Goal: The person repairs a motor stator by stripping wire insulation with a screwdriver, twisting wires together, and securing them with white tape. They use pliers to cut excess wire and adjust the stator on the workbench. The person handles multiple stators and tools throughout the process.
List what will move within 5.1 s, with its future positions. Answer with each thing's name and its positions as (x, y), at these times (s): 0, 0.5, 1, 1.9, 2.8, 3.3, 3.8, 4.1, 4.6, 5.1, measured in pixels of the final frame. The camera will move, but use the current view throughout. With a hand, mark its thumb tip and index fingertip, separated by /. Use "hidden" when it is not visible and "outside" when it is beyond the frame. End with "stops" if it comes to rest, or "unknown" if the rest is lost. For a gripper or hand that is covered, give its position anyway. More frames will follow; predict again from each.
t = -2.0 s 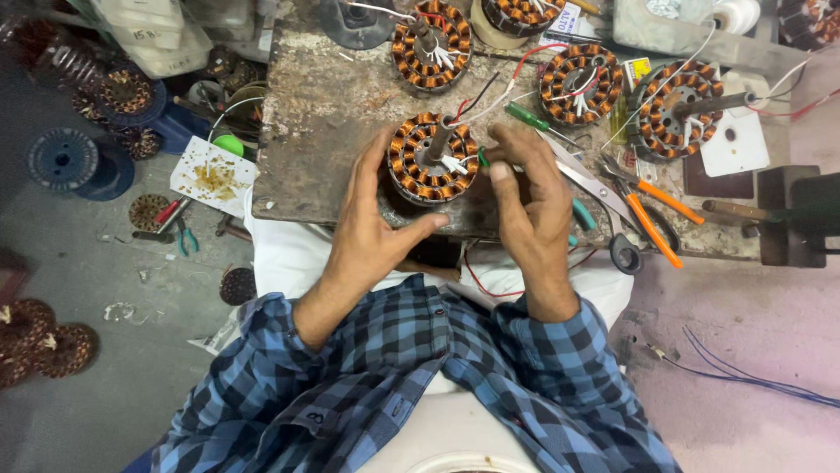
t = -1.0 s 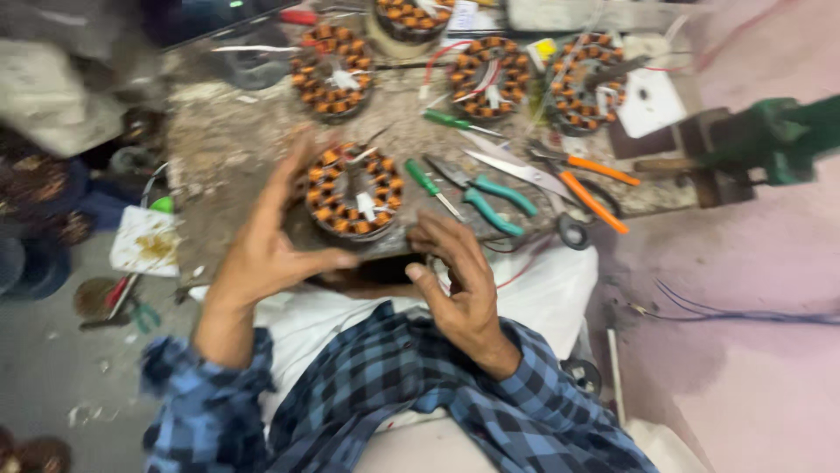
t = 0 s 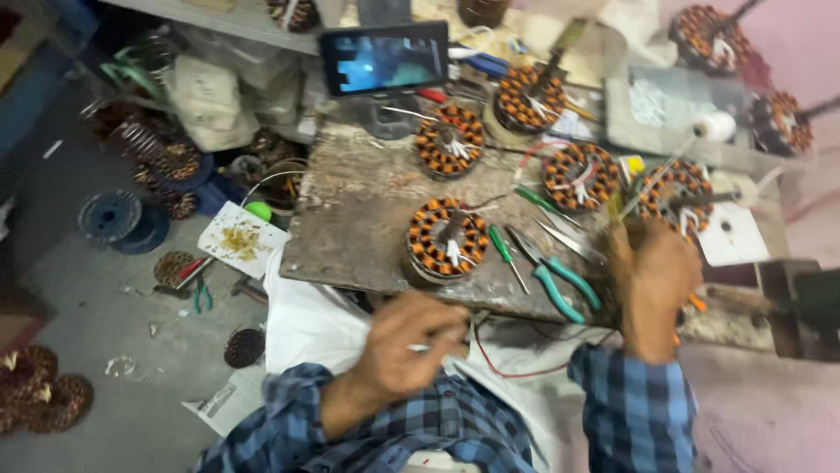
orange-handled cutters: (690, 302) (690, 302) (690, 302) (690, 302) (665, 252) (725, 237) (678, 246) stops
piece of white thread: (639, 197) (630, 189) (625, 208) (616, 253) (602, 245) (605, 247) (608, 250) (608, 251) (605, 251) (592, 254)
left hand: (457, 331)/(459, 312) (548, 346)/(556, 327) (533, 334)/(541, 316) (567, 313)/(565, 285) (562, 276)/(569, 280) (566, 280)/(573, 284) (568, 282)/(576, 288) (569, 284)/(576, 290) (567, 284)/(573, 290) (563, 287)/(569, 293)
right hand: (615, 226)/(631, 227) (596, 213)/(623, 223) (605, 210)/(620, 212) (590, 272)/(594, 277) (642, 265)/(662, 254) (700, 239)/(693, 233) (637, 271)/(662, 250) (635, 262)/(657, 262) (636, 270)/(664, 271) (633, 273)/(662, 256)

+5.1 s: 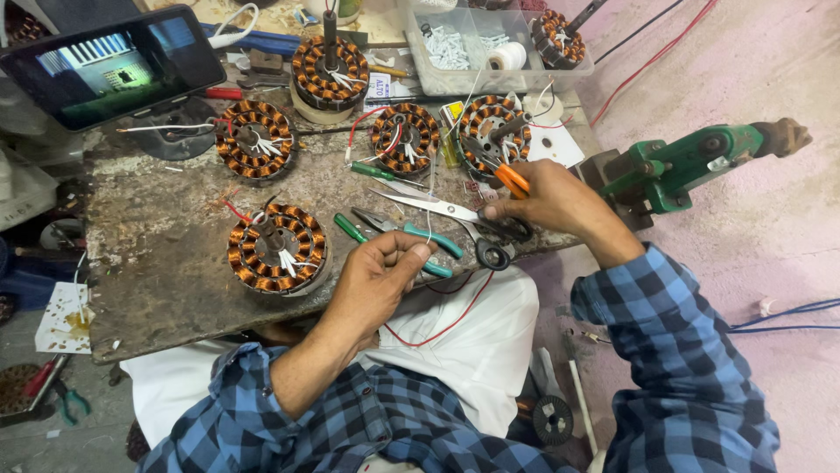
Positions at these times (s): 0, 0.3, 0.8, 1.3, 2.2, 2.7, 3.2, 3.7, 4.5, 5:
orange-handled cutters: (505, 175) (510, 209) (502, 211) stops
piece of white thread: (430, 210) (413, 278) (359, 350) (344, 334) (324, 334) (314, 338) (303, 283) (286, 254) (284, 251) (296, 247)
left hand: (425, 249)/(434, 252) (407, 323)/(414, 319) (359, 361)/(364, 354) (301, 358)/(305, 356) (313, 333)/(312, 338) (312, 328)/(309, 334) (279, 302)/(282, 303) (258, 288)/(256, 284) (267, 261)/(261, 261) (259, 258)/(261, 252)
right hand: (485, 213)/(506, 190) (492, 240)/(516, 199) (426, 323)/(415, 273) (400, 316)/(401, 307) (342, 343)/(336, 315) (334, 335)/(325, 312) (342, 272)/(342, 259) (323, 242)/(325, 226) (310, 252)/(308, 238) (316, 250)/(314, 232)

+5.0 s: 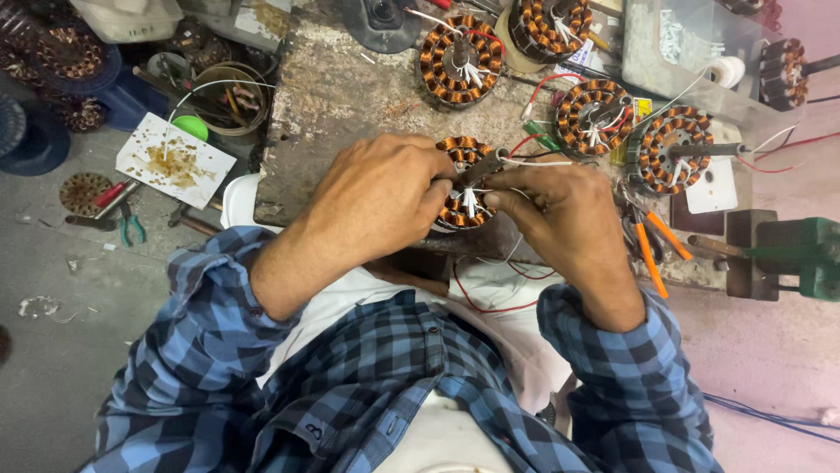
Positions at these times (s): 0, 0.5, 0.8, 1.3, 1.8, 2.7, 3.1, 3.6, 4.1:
teal-handled long-nose pliers: hidden hidden hidden (566, 215) (600, 241) (543, 210) (545, 213) (559, 204) (565, 191)
piece of white thread: (488, 192) (480, 187) (480, 189) (512, 210) (512, 210) (509, 233) (494, 230) (476, 189) (468, 176)
left hand: (446, 187)/(441, 180) (452, 206)/(445, 197) (467, 222)/(441, 204) (467, 223)/(460, 184) (466, 225)/(458, 188) (472, 224)/(465, 171) (466, 187)/(467, 170) (450, 126)/(448, 123) (421, 99)/(424, 102)
right hand: (490, 199)/(494, 181) (486, 197)/(499, 184) (487, 197)/(497, 181) (561, 244)/(588, 227) (584, 249)/(621, 248) (567, 245)/(567, 221) (547, 239)/(571, 218) (545, 224)/(570, 204) (498, 230)/(501, 222)

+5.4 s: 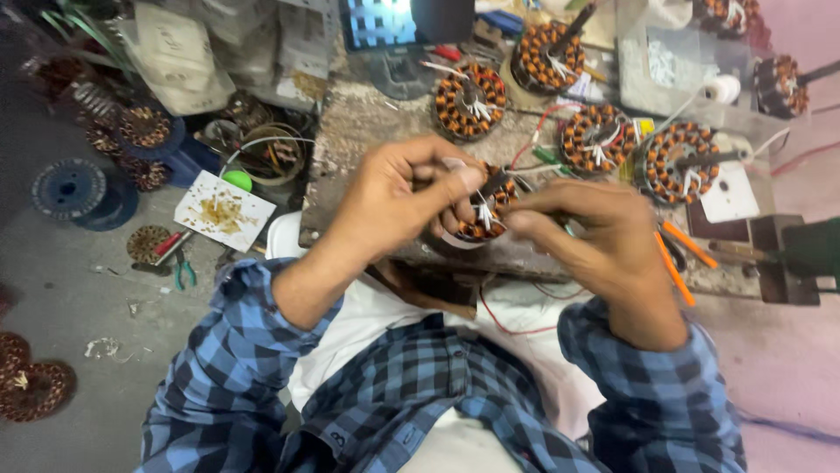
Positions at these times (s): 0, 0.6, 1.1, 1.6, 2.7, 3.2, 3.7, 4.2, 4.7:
piece of white thread: (478, 197) (479, 200) (484, 207) (493, 218) (480, 212) (487, 210) (492, 213) (481, 217) (473, 221)
left hand: (473, 181)/(476, 179) (432, 147)/(440, 156) (442, 211)/(431, 194) (484, 196)/(488, 205) (478, 207)/(469, 214) (460, 207)/(460, 194) (429, 218)/(460, 214) (423, 228)/(464, 217) (426, 231)/(455, 215)
right hand: (517, 225)/(516, 212) (516, 196)/(517, 187) (540, 200)/(543, 186) (505, 210)/(507, 193) (489, 216)/(499, 207) (523, 223)/(538, 214) (536, 223)/(546, 215) (530, 228)/(498, 211) (532, 240)/(484, 220)

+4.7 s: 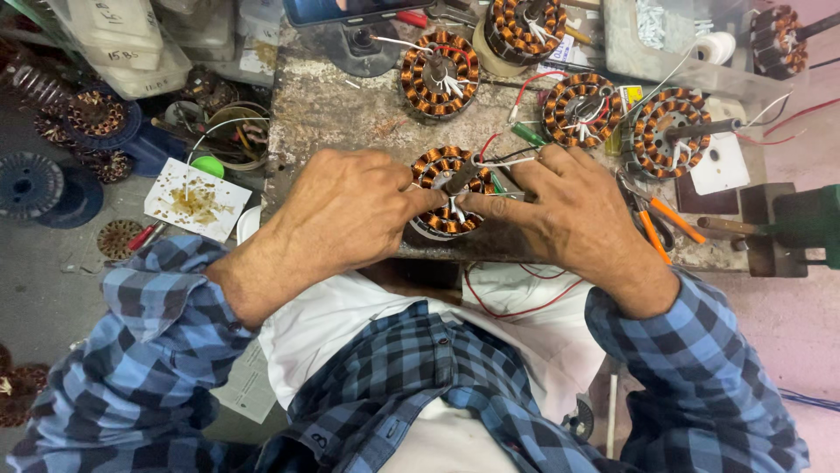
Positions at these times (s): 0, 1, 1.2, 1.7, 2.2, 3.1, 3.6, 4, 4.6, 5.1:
piece of white thread: (453, 198) (453, 153) (446, 171) (433, 162) (453, 163) (446, 154) (438, 166) stops
left hand: (402, 213)/(433, 194) (451, 152)/(443, 133) (463, 154)/(453, 130) (447, 130)/(431, 119) (419, 177)/(395, 169) (431, 129)/(435, 139) (434, 130)/(429, 136) (431, 129)/(426, 136) (438, 131)/(435, 136) (438, 133)/(428, 140)
right hand: (517, 216)/(465, 197) (469, 121)/(463, 107) (458, 111)/(449, 96) (444, 160)/(451, 146) (454, 121)/(456, 116) (444, 107)/(448, 97) (436, 157)/(427, 136) (444, 149)/(446, 154) (450, 147)/(444, 136) (451, 145)/(447, 135)

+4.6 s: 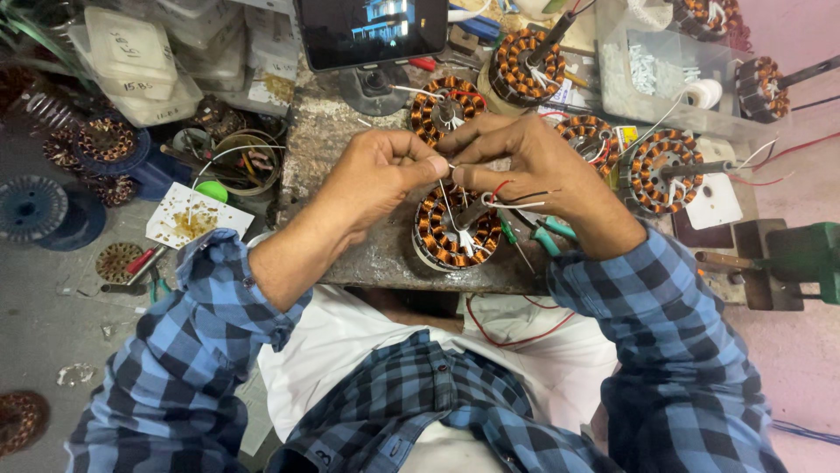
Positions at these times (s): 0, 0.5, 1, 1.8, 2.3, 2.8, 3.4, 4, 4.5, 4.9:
piece of white thread: (446, 194) (443, 195) (454, 196) (479, 220) (476, 231) (459, 219) (457, 220) (452, 226) (448, 224) (462, 235)
left hand: (444, 164)/(442, 168) (445, 166)/(436, 172) (433, 185)/(452, 176) (400, 246)/(443, 206) (389, 248)/(437, 209) (405, 242)/(436, 205) (397, 229)/(397, 238) (416, 204)/(406, 217) (404, 202)/(395, 215) (424, 262)/(424, 268)
right hand: (457, 180)/(451, 168) (458, 178)/(454, 168) (498, 202)/(492, 181) (533, 247)/(537, 234) (527, 275)/(536, 269) (506, 268)/(509, 252) (546, 248)/(539, 257) (527, 214)/(532, 227) (532, 211)/(537, 224) (523, 269)/(524, 278)

